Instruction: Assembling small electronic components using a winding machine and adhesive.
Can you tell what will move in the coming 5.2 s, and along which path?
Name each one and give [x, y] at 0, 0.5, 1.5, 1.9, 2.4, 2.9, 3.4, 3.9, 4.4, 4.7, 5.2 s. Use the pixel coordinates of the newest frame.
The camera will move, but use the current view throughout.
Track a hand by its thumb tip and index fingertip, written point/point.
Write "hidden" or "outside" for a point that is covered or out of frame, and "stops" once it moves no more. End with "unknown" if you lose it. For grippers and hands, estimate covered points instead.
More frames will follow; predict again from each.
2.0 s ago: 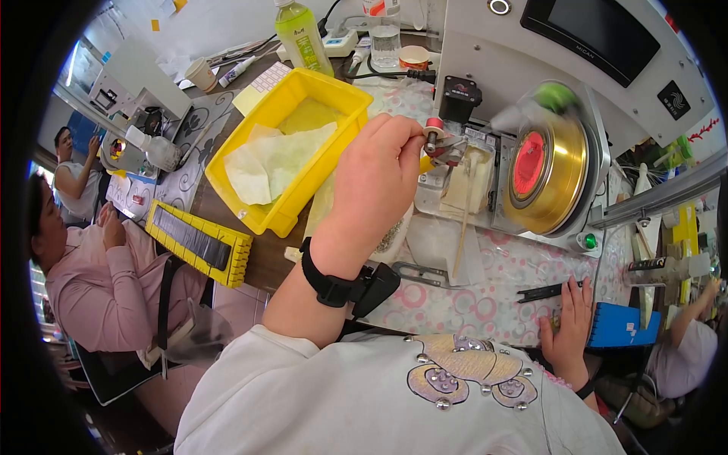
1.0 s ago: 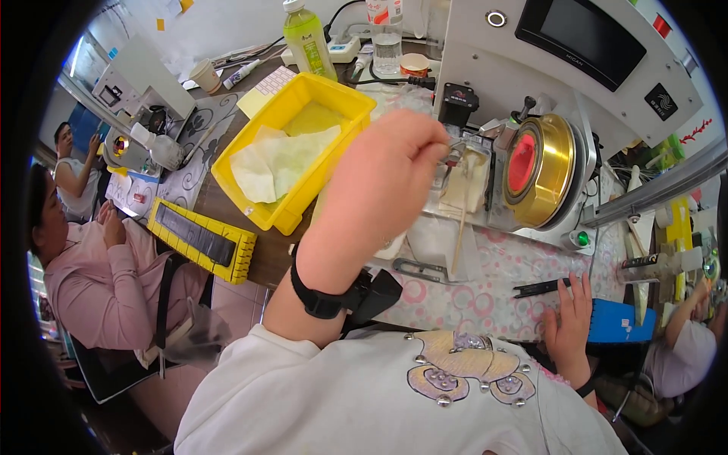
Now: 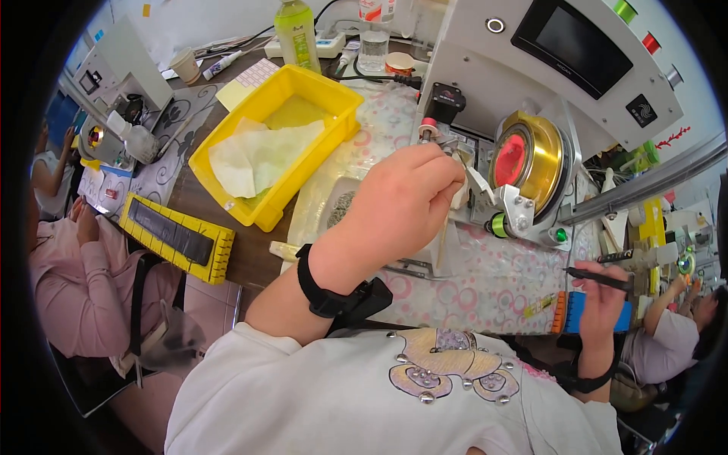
black thread snips: [599, 278] [677, 243] [565, 162] [544, 144] [545, 139] [523, 122] [525, 276] hidden hidden hidden hidden
left hand: [452, 184]/[454, 181] [442, 194]/[457, 188] [440, 206]/[462, 190] [441, 206]/[462, 190] [445, 206]/[463, 190] [453, 209]/[467, 196] [256, 97]/[265, 87] [380, 114]/[393, 122] [412, 151]/[411, 154] [429, 125]/[424, 111] [458, 133]/[457, 129]
right hand: [581, 284]/[590, 269] [698, 241]/[701, 225] [652, 193]/[648, 170] [607, 171]/[607, 145] [591, 173]/[599, 152] [537, 141]/[557, 121] [541, 291]/[542, 283] [458, 182]/[447, 183] [470, 142]/[465, 145] stops

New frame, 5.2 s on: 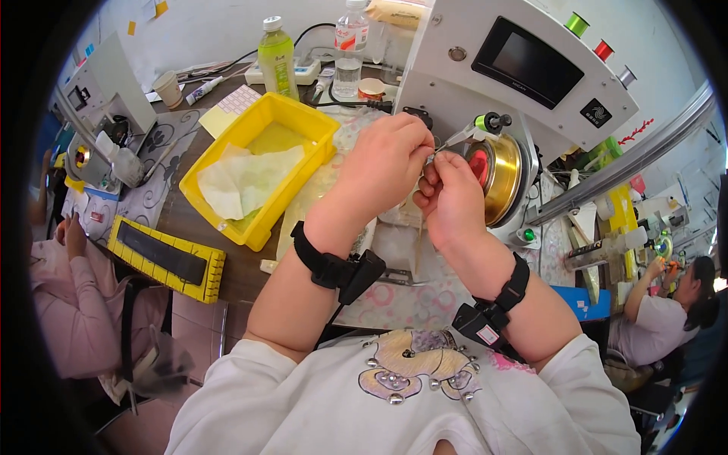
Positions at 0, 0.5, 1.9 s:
small white glue bottle: [635, 239] [635, 239] [663, 240]
left hand: [424, 151]/[423, 148] [419, 162]/[421, 156] [413, 186]/[424, 183]
right hand: [437, 155]/[434, 162] [432, 167]/[432, 175] [655, 264]/[662, 224]

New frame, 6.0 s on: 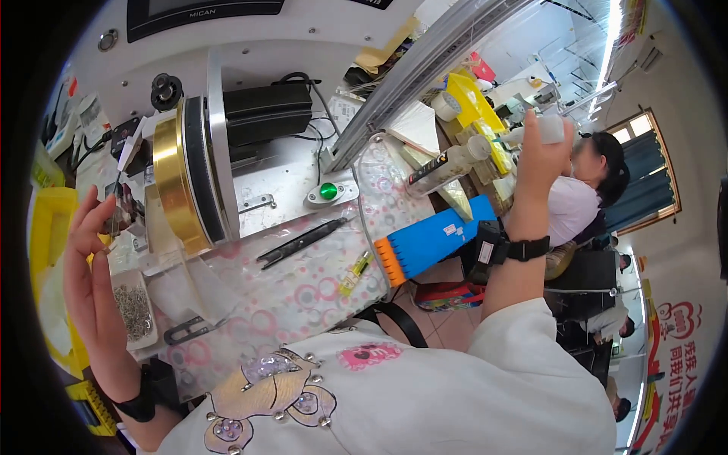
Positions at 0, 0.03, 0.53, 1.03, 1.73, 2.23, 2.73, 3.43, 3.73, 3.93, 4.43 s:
black thread snips: [303, 241] [303, 241] [303, 241] [324, 250] [244, 204] [243, 200] [226, 202] [216, 205] [216, 199] [336, 221] [295, 264]
small white glue bottle: [546, 130] [543, 129] [495, 135] stops
left hand: [97, 249]/[104, 243] [98, 247]/[105, 241] [115, 247]/[112, 243] [119, 257]/[118, 253] [119, 251]/[119, 246] stops
right hand: [533, 113]/[551, 117] [526, 113]/[544, 115] [339, 237]/[310, 222] [334, 251]/[316, 239] [311, 301]/[308, 200] [336, 292]/[263, 196] [330, 301]/[238, 199] [318, 301]/[219, 206] [331, 307]/[239, 177] [542, 296]/[420, 144] [309, 257]/[294, 242]

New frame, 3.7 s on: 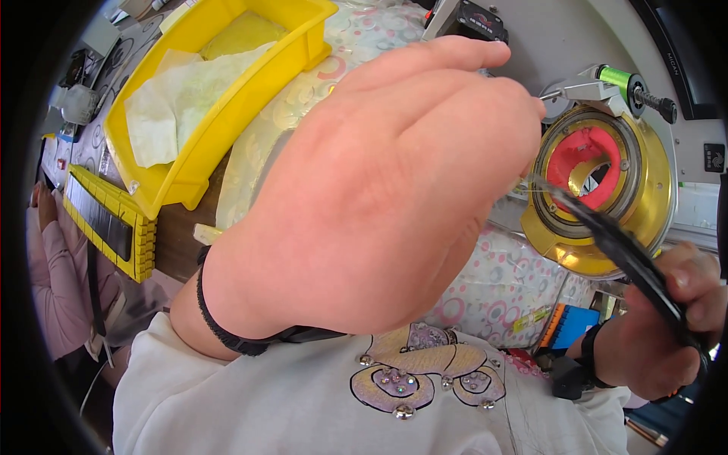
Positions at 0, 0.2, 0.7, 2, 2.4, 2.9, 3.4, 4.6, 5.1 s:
black thread snips: [623, 250] [668, 357] [505, 276] [518, 257] stops
small metal hook with green thread: [524, 180] [521, 182] hidden [629, 394] [625, 424] hidden hidden outside [618, 376]
left hand: [475, 159]/[501, 163] [467, 157]/[498, 161] [516, 148]/[543, 148] [616, 422]/[633, 387] [622, 420]/[634, 420] unknown

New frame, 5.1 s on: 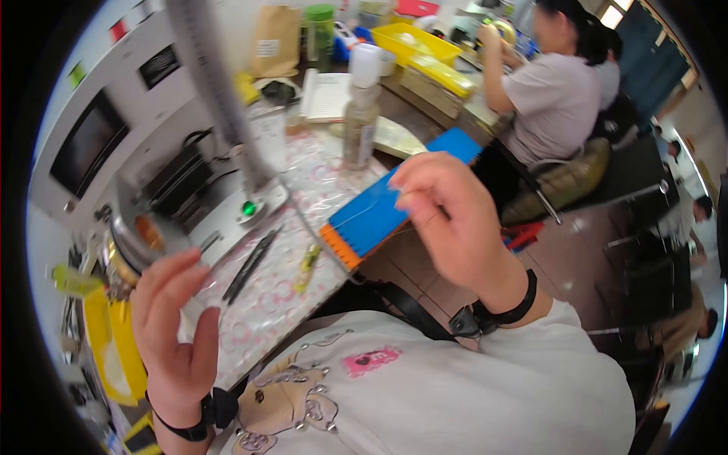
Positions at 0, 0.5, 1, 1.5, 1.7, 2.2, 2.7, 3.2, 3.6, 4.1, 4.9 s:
left hand: [214, 315]/[204, 272] [319, 289]/[344, 245] [322, 282]/[349, 240] [321, 284]/[348, 239] [324, 281]/[349, 239] [324, 281]/[350, 235] [326, 279]/[353, 234] stops
right hand: [416, 204]/[415, 200] [479, 184]/[477, 186] [472, 176]/[470, 178] [463, 185]/[463, 183] [462, 187]/[464, 185] [471, 168]/[477, 169] [493, 174]/[497, 167] [482, 179]/[485, 180] [471, 179]/[474, 179] stops

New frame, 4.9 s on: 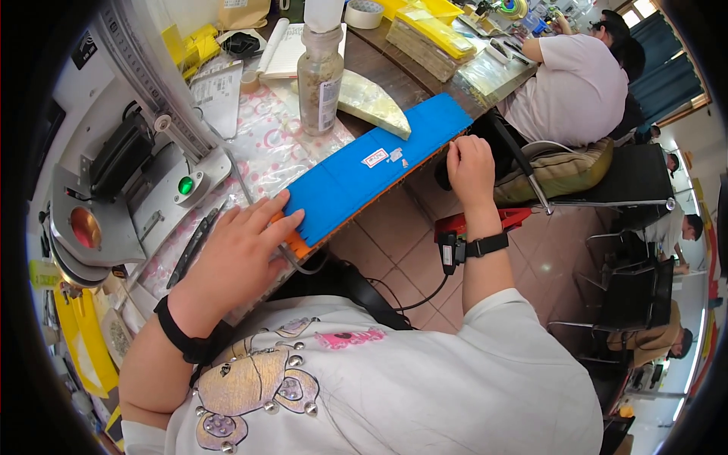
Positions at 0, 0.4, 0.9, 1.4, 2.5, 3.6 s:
right hand: [454, 145]/[458, 147] [529, 151]/[524, 154] [578, 166]/[601, 158] [498, 274]/[506, 194] [144, 346]/[131, 339] [118, 333]/[117, 327]

